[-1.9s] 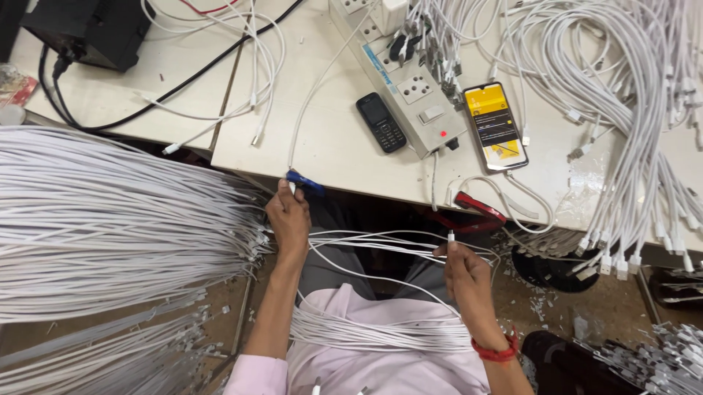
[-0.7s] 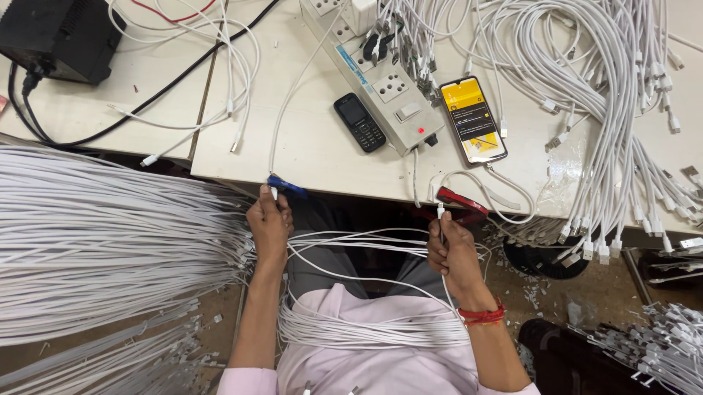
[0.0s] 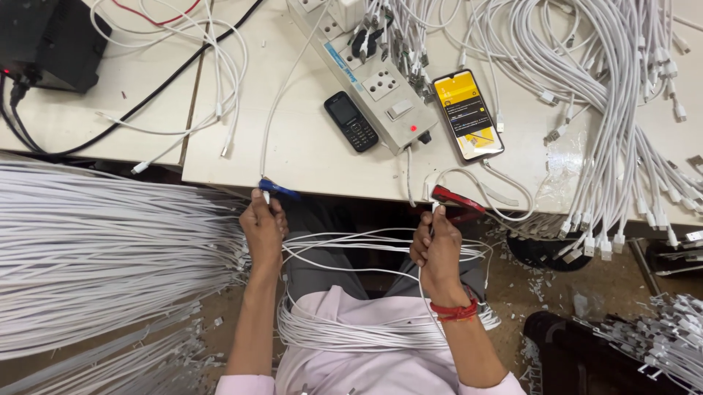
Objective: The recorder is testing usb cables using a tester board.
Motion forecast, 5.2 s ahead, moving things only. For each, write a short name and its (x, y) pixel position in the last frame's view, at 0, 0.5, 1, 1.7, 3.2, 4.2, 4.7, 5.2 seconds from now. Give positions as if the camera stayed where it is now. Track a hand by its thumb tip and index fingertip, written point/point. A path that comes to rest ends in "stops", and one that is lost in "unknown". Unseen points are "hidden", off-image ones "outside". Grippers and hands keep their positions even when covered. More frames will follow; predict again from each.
white USB cable: (371, 271) (372, 268) (369, 268) (369, 273) (369, 272) (390, 284) (430, 258) (390, 232)
left hand: (256, 190)/(278, 210) (253, 187)/(275, 207) (249, 186)/(269, 209) (251, 188)/(265, 216) (251, 188)/(269, 214) (163, 262)/(197, 262) (266, 289)/(246, 269) (271, 277)/(270, 264)
right hand: (441, 206)/(424, 222) (434, 207)/(417, 216) (431, 207)/(413, 212) (430, 208)/(414, 216) (431, 206)/(413, 213) (554, 244)/(531, 250) (626, 265)/(604, 268) (544, 266)/(528, 262)

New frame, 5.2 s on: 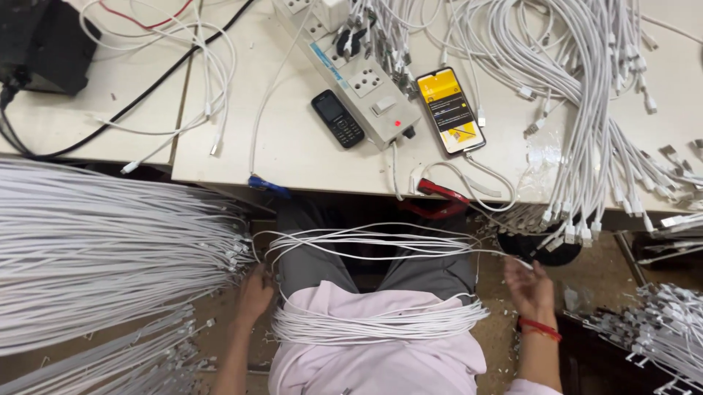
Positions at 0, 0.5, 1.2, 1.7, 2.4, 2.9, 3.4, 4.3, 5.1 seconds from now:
white USB cable: hidden hidden hidden (376, 321) (464, 351) (417, 355) (388, 343) (375, 345) (377, 346)
left hand: (267, 279)/(265, 267) (286, 278)/(281, 273) (298, 302)/(292, 298) (299, 300)/(326, 298) (161, 308)/(172, 330) (194, 261)/(220, 256) (236, 243)/(258, 244) (253, 197)/(271, 218) (256, 186)/(270, 208)
right hand: (537, 264)/(521, 260) (407, 307)/(407, 297) (377, 330)/(378, 326) (389, 334)/(398, 319) (630, 336)/(606, 339) (618, 323)/(603, 324) (665, 291)/(646, 288) (427, 262)/(411, 266) (433, 221)/(419, 225)

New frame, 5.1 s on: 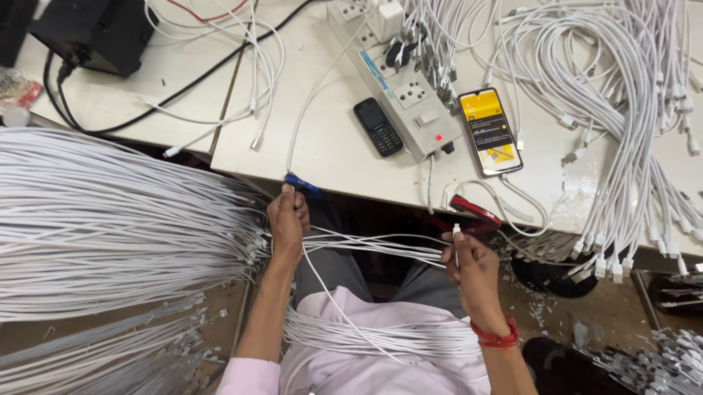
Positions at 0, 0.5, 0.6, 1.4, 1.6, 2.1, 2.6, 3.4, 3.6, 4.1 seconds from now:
left hand: (286, 185)/(297, 208) (285, 184)/(297, 207) (286, 184)/(298, 207) (308, 250)/(299, 237) (316, 280)/(295, 262) (300, 317)/(296, 320) (292, 309)/(291, 297) (282, 289)/(293, 290) (281, 282)/(289, 286) (261, 235)/(287, 231)
right hand: (460, 235)/(444, 239) (455, 219)/(440, 225) (455, 218)/(442, 225) (480, 261)/(476, 259) (505, 290)/(497, 293) (495, 333)/(483, 343) (495, 328)/(486, 337) (486, 299)/(480, 294) (501, 301)/(494, 296) (466, 261)/(447, 267)

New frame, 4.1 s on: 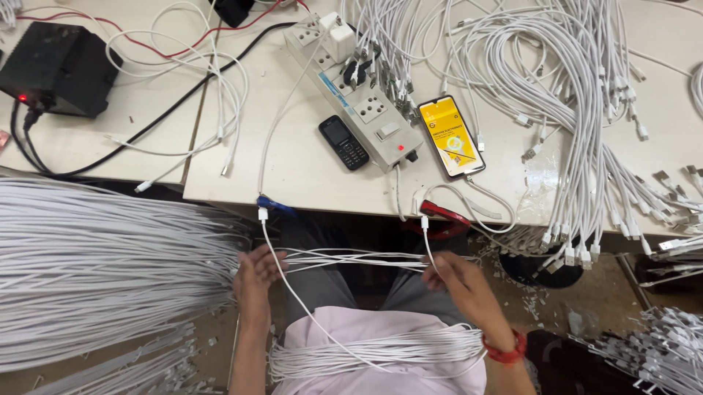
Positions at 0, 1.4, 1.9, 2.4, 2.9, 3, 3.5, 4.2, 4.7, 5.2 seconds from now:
white USB cable: hidden hidden hidden hidden hidden hidden (375, 326) (401, 345) (445, 365) (424, 347)

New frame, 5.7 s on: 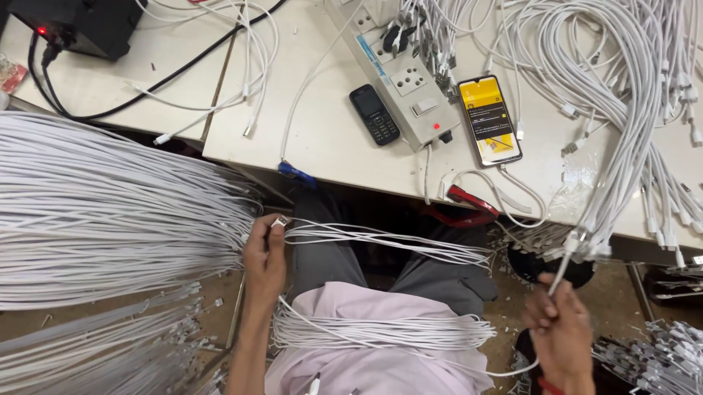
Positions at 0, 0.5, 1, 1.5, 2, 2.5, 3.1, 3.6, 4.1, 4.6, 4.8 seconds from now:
white USB cable: (401, 351) (378, 345) (368, 341) (369, 339) (366, 346) stops
left hand: (278, 225)/(284, 221) (292, 201)/(296, 205) (283, 179)/(289, 191) (284, 174)/(286, 186) (281, 172)/(282, 182) (284, 173)/(285, 182) (275, 205)/(295, 211) (296, 253)/(307, 260) (302, 248)/(309, 261) stops
right hand: (571, 287)/(544, 282) (450, 277)/(436, 272) (449, 255)/(437, 259) (449, 250)/(439, 254) (451, 218)/(438, 220) (453, 210)/(440, 214) (468, 240)/(448, 240) (491, 278)/(473, 277) (452, 283)/(458, 271) (437, 284)/(454, 272) (437, 281)/(453, 273)

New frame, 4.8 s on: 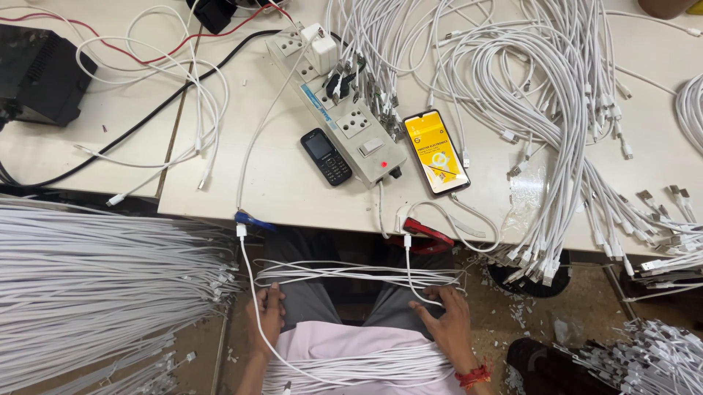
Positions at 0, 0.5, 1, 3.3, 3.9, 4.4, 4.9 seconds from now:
white USB cable: (343, 383) (343, 383) (343, 383) outside hidden hidden hidden
white USB cable: hidden hidden hidden hidden hidden (364, 341) (365, 362)
left hand: (275, 284)/(284, 300) (275, 284)/(283, 300) (232, 281)/(269, 288) outside (285, 339)/(297, 344) (327, 352)/(352, 355) (231, 370)/(256, 372)

